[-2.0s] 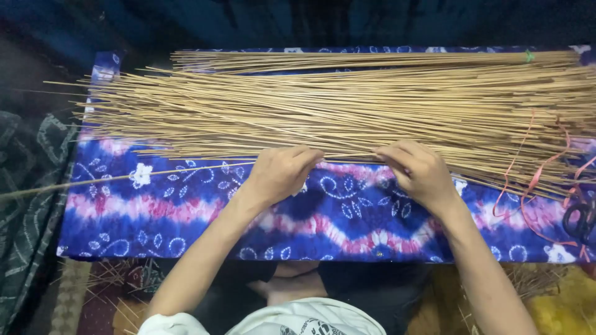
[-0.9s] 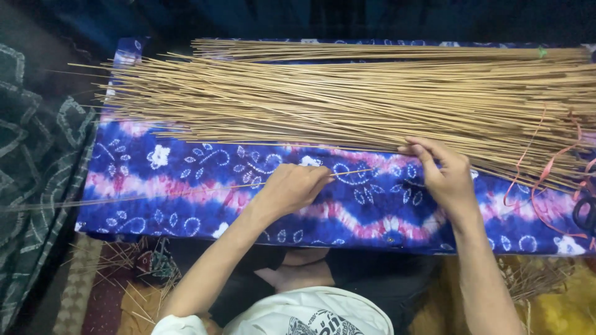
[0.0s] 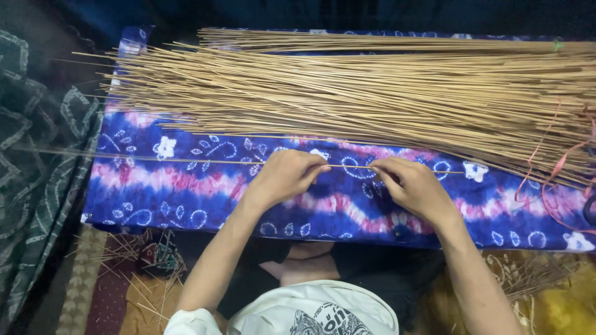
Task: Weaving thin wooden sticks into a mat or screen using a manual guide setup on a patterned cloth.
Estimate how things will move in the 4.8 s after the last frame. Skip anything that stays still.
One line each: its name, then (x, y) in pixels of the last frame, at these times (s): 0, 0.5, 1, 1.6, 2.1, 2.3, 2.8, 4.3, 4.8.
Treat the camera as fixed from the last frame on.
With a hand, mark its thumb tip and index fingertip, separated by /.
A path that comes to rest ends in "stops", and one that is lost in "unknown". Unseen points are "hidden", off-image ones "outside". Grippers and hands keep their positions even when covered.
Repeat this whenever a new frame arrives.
thin wooden stick: (237, 163) (257, 173) (227, 171) (225, 170) (232, 176) (246, 175) (269, 169) (273, 174) (273, 174)
left hand: (322, 168)/(323, 170) (328, 179)/(336, 180) (322, 177)/(328, 180) (315, 172)/(317, 174) (315, 174)/(317, 175) (323, 176)/(326, 178) (314, 174)/(317, 172) (317, 175)/(318, 176) (316, 177)/(318, 181)
right hand: (379, 174)/(371, 168) (359, 177)/(349, 175) (352, 178)/(342, 174) (357, 175)/(347, 173) (357, 173)/(349, 173) (348, 177)/(339, 175) (355, 176)/(347, 173) (343, 180)/(330, 175) (343, 179)/(332, 177)

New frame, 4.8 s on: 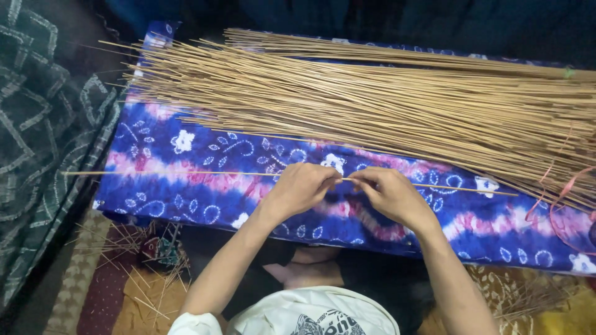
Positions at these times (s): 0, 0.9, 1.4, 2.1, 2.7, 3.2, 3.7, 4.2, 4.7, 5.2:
thin wooden stick: (291, 175) (329, 178) (326, 177) (318, 175) (318, 180) (316, 178) (314, 178) (318, 178) (362, 175) (414, 168)
left hand: (333, 181)/(334, 185) (329, 182)/(333, 182) (329, 180)/(332, 179) (322, 180)/(324, 179) (327, 187)/(321, 184) (330, 186)/(319, 184) (329, 185)/(317, 181) (332, 185)/(324, 183) (325, 169)/(322, 170) (321, 166)/(329, 162)
right hand: (359, 184)/(348, 182) (355, 183)/(344, 182) (350, 185)/(337, 180) (365, 185)/(353, 180) (363, 188)/(353, 184) (363, 190)/(351, 184) (361, 190)/(349, 183) (362, 188)/(353, 184) (369, 185)/(360, 178) (353, 169)/(347, 162)

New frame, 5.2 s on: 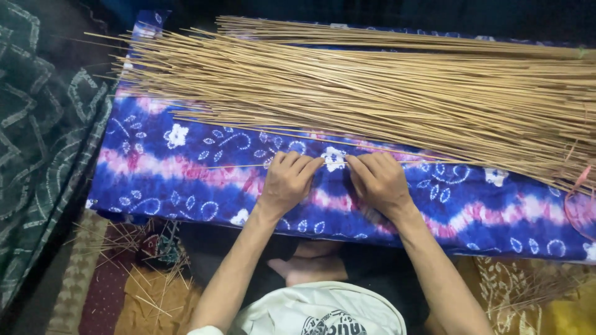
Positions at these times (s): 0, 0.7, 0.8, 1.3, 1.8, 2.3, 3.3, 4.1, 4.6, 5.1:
thin wooden stick: (414, 163) (387, 166) (408, 171) (370, 173) (404, 187) (416, 177) (460, 178) (485, 177) (490, 167) (451, 158)
left hand: (319, 163)/(326, 158) (325, 169)/(331, 164) (319, 167)/(322, 164) (316, 173)/(317, 174) (329, 179)/(329, 179) (326, 174)/(326, 175) (323, 174)/(324, 173) (324, 178)/(325, 178) (290, 165)/(294, 168) (256, 151)/(269, 148)
right hand: (352, 165)/(346, 158) (358, 167)/(353, 161) (364, 172)/(357, 166) (361, 178)/(356, 173) (354, 185)/(348, 182) (350, 178)/(347, 176) (353, 176)/(348, 175) (345, 177)/(343, 177) (363, 167)/(359, 168) (349, 156)/(344, 148)

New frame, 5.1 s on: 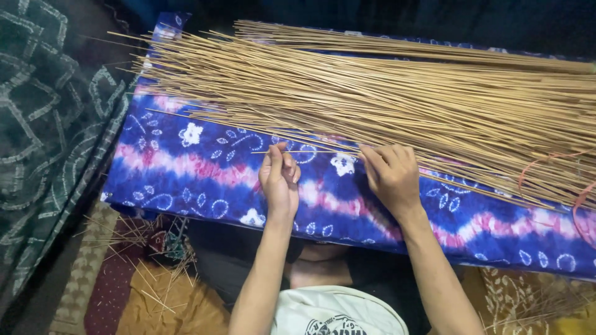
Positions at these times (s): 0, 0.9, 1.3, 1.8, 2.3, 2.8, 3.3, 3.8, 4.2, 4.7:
thin wooden stick: (466, 163) (393, 159) (312, 158) (222, 155) (254, 151) (219, 156) (221, 143) (216, 144) (215, 144) (213, 151)
left hand: (270, 147)/(283, 145) (292, 152)/(306, 152) (317, 155)/(330, 158) (312, 152)/(325, 155) (330, 154)/(341, 156) (341, 158)/(352, 159) (328, 153)/(339, 153) (341, 160)/(348, 158) (343, 163)/(353, 162) (339, 164)/(347, 160)
right hand: (363, 156)/(359, 148) (364, 159)/(360, 151) (359, 162)/(356, 154) (367, 159)/(362, 152) (365, 162)/(358, 155) (369, 164)/(364, 158) (383, 167)/(377, 164) (384, 171)/(375, 166) (388, 174)/(377, 171) (382, 176)/(370, 172)

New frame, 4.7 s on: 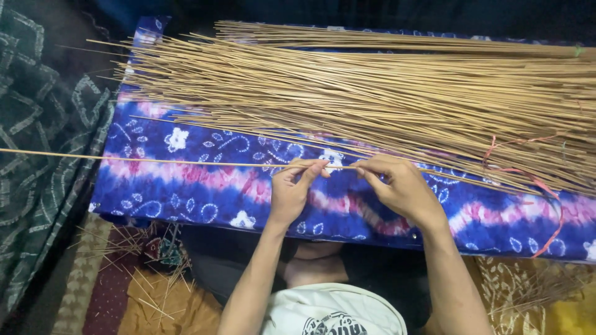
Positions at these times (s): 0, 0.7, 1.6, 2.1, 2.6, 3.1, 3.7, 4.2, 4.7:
thin wooden stick: (191, 162) (189, 168) (179, 168) (176, 177) (184, 161) (179, 161) (212, 169) (231, 178) (283, 184)
left hand: (320, 166)/(328, 161) (328, 169)/(336, 168) (341, 172)/(348, 173) (341, 177)/(349, 176) (350, 172)/(359, 169) (338, 169)/(347, 169) (341, 190)/(356, 182) (330, 189)/(339, 183) (329, 190)/(332, 188)
right hand: (363, 175)/(351, 171) (358, 178)/(348, 174) (353, 182)/(342, 179) (360, 181)/(352, 180) (370, 175)/(360, 177) (392, 160)/(383, 161) (410, 161)/(399, 162) (419, 170)/(418, 168) (386, 194)/(377, 193)

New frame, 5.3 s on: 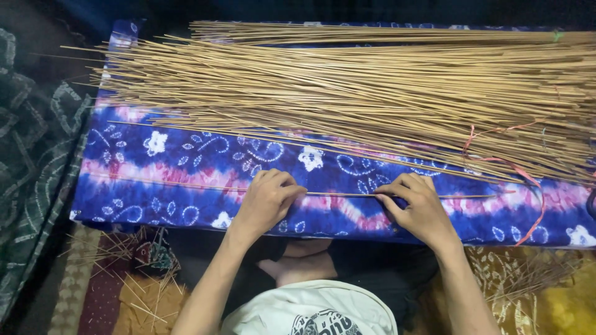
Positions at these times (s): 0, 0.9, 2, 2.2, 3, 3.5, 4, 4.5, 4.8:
thin wooden stick: (315, 147) (323, 150) (188, 145) (169, 155) (167, 173) (168, 185) (164, 174) (173, 172) (175, 173)
left hand: (298, 195)/(303, 193) (319, 151)/(318, 145) (283, 144)/(295, 144) (328, 157)/(334, 156) (324, 161)/(324, 164) (326, 162)/(327, 165) (328, 186)/(334, 173) (319, 177)/(327, 174) (318, 177)/(324, 173)
right hand: (380, 197)/(378, 193) (364, 155)/(364, 154) (359, 149)/(354, 142) (348, 159)/(345, 156) (354, 165)/(346, 161) (356, 166)/(349, 161) (358, 170)/(347, 164) (355, 177)/(344, 170) (357, 177)/(347, 172)

